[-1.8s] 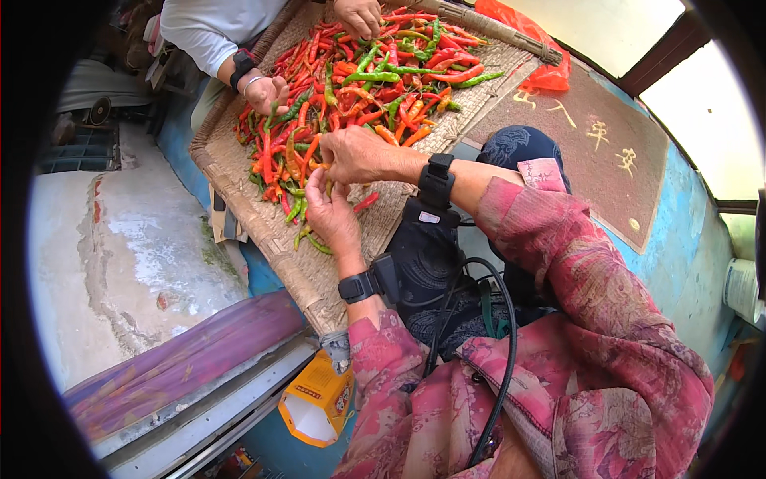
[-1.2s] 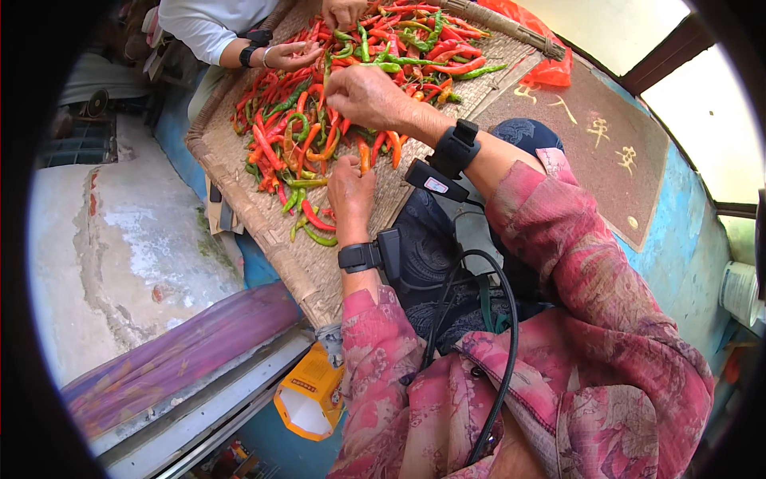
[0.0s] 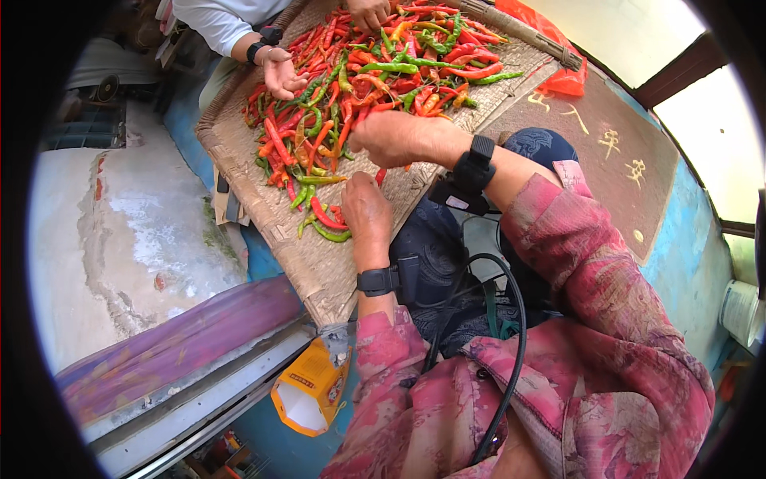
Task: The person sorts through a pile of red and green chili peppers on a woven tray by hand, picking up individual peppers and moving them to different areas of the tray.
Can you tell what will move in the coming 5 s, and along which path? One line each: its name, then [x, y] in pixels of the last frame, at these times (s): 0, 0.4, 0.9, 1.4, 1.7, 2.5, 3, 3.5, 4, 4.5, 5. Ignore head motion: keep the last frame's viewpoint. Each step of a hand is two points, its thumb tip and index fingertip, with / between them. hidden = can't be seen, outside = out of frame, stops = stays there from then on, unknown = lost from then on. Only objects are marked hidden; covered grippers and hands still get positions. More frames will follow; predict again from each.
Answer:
thin light green chili: [332, 234] [362, 233] hidden hidden hidden [383, 200] [383, 200] [383, 200] [383, 200] [383, 200] hidden
curved red chili: [326, 217] [343, 214] [319, 201] [322, 203] [332, 195] [338, 192] [335, 188] [334, 186] [340, 188] [338, 183] [337, 190]
left hand: [374, 184]/[371, 182] [328, 199]/[319, 192] [338, 208]/[329, 197] [345, 210]/[337, 203] [360, 210]/[350, 202] [365, 199]/[356, 195] [366, 199]/[355, 191] [365, 197]/[354, 189] [358, 198]/[357, 188] [356, 196]/[352, 185] [355, 194]/[344, 181]
right hand: [370, 152]/[365, 146] [371, 141]/[375, 137] [363, 212]/[360, 203] [369, 222]/[366, 210] [375, 208]/[373, 198] [368, 92]/[368, 92] [343, 78]/[339, 86] [370, 41]/[376, 29] [372, 165]/[372, 159] [381, 159]/[370, 153] [359, 101]/[355, 89]

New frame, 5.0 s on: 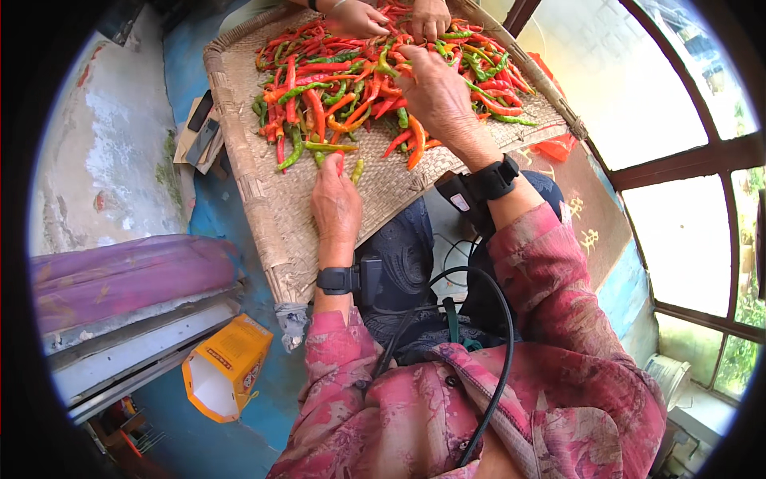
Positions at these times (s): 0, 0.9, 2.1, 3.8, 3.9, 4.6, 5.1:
long yellow-green chili: [330, 146] [330, 146] [329, 143] [328, 136] [335, 109] [386, 87] [457, 45]
small yellow-green chili: [357, 170] [357, 170] [357, 170] [357, 170] [357, 170] [365, 130] hidden
left hand: [345, 174]/[340, 158] [353, 166]/[351, 161] [347, 175]/[343, 165] [327, 142]/[323, 146] [324, 144]/[319, 148] [341, 135]/[338, 136] [340, 114]/[304, 103]
right hand: [396, 86]/[397, 74] [352, 144]/[373, 149] [364, 168]/[356, 164] [349, 157]/[356, 147] [360, 130]/[368, 128] [378, 128]/[371, 117] [396, 78]/[396, 69]

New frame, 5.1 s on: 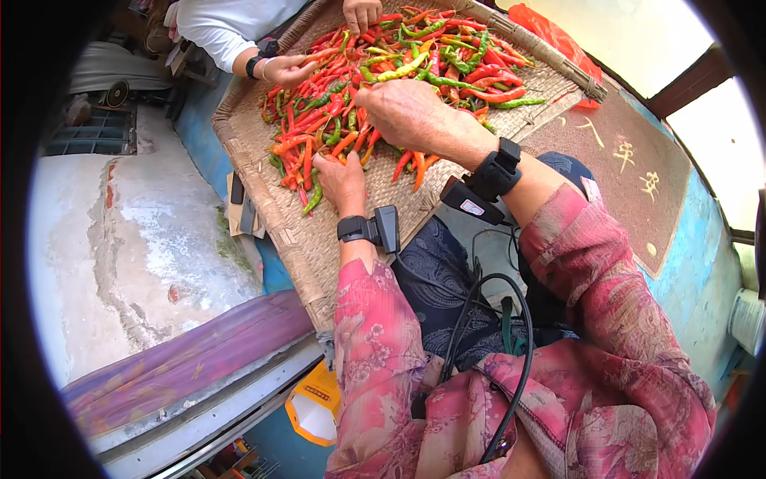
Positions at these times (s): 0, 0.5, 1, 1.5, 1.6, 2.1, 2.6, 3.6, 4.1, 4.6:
tapered red chili: hidden [354, 224] [341, 243] [367, 223] [372, 223] [350, 215] [356, 69] hidden hidden hidden
short green chili: hidden hidden [322, 216] [347, 192] [344, 190] hidden hidden hidden hidden hidden
curved orange chili: hidden hidden hidden hidden hidden hidden [374, 180] [327, 206] [344, 182] hidden
straight orange chili: hidden hidden hidden hidden hidden hidden hidden [343, 222] [358, 205] [346, 212]
left hand: [353, 155]/[318, 157] [346, 196]/[337, 193] [328, 222]/[321, 214] [358, 202]/[355, 196] [360, 202]/[359, 198] [320, 200]/[325, 190] [358, 177]/[353, 157] [358, 203]/[364, 206] [372, 189]/[378, 203] [341, 200]/[344, 199]
right hand: [378, 113]/[374, 104] [365, 217]/[369, 201] [374, 157]/[379, 146] [353, 199]/[362, 200] [355, 204]/[365, 203] [344, 178]/[356, 176] [355, 96]/[365, 79] [349, 179]/[364, 183] [363, 174]/[376, 172] [378, 145]/[385, 137]

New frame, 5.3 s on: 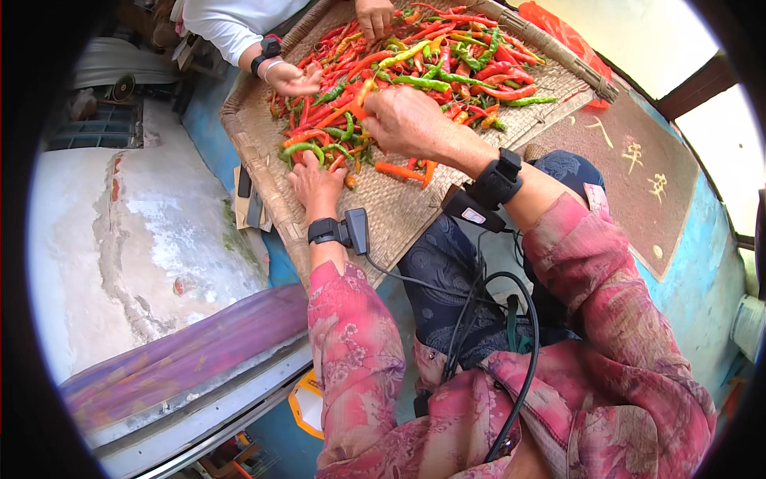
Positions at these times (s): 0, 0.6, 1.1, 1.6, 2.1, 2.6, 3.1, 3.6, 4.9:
curved bright green chili: hidden [354, 172] [377, 206] [377, 206] [390, 196] [382, 188] [381, 195] [343, 226] [355, 210]
slender red chili: hidden hidden hidden hidden [362, 180] [368, 217] [348, 209] [341, 199] [341, 199]
small red chili: hidden hidden hidden [345, 197] [325, 204] [303, 212] [340, 198] hidden hidden
thin yellow-orange chili: hidden hidden hidden hidden [347, 182] [347, 182] [347, 182] [328, 195] hidden
left hand: [342, 172]/[309, 158] [370, 189]/[353, 180] [358, 143]/[348, 137] [324, 170]/[315, 161] [359, 203]/[360, 194] [330, 225]/[311, 211] [353, 218]/[343, 213] [330, 228]/[318, 224] [337, 173]/[332, 166]
right hand: [370, 119]/[380, 112] [378, 147]/[380, 138] [371, 135]/[359, 103] [378, 132]/[381, 125] [381, 169]/[384, 162] [395, 180]/[395, 175] [397, 193]/[388, 183] [373, 233]/[356, 229] [375, 215]/[374, 209]

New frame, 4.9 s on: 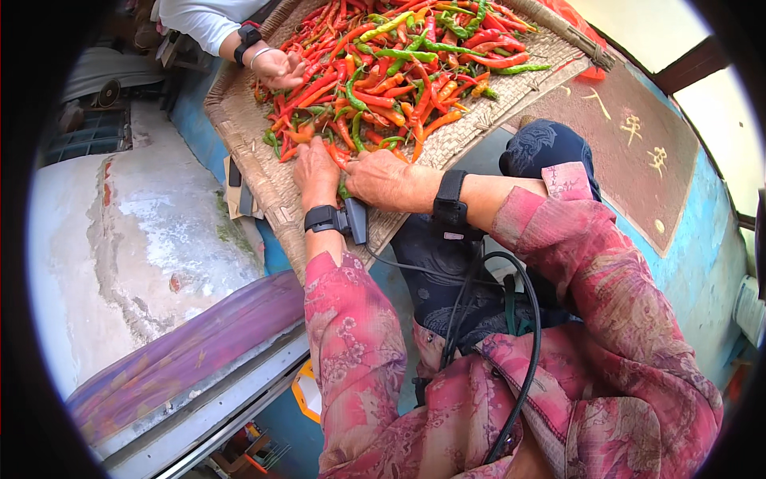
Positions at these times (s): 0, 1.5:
right hand: [366, 193]/[365, 187] [386, 201]/[384, 195]

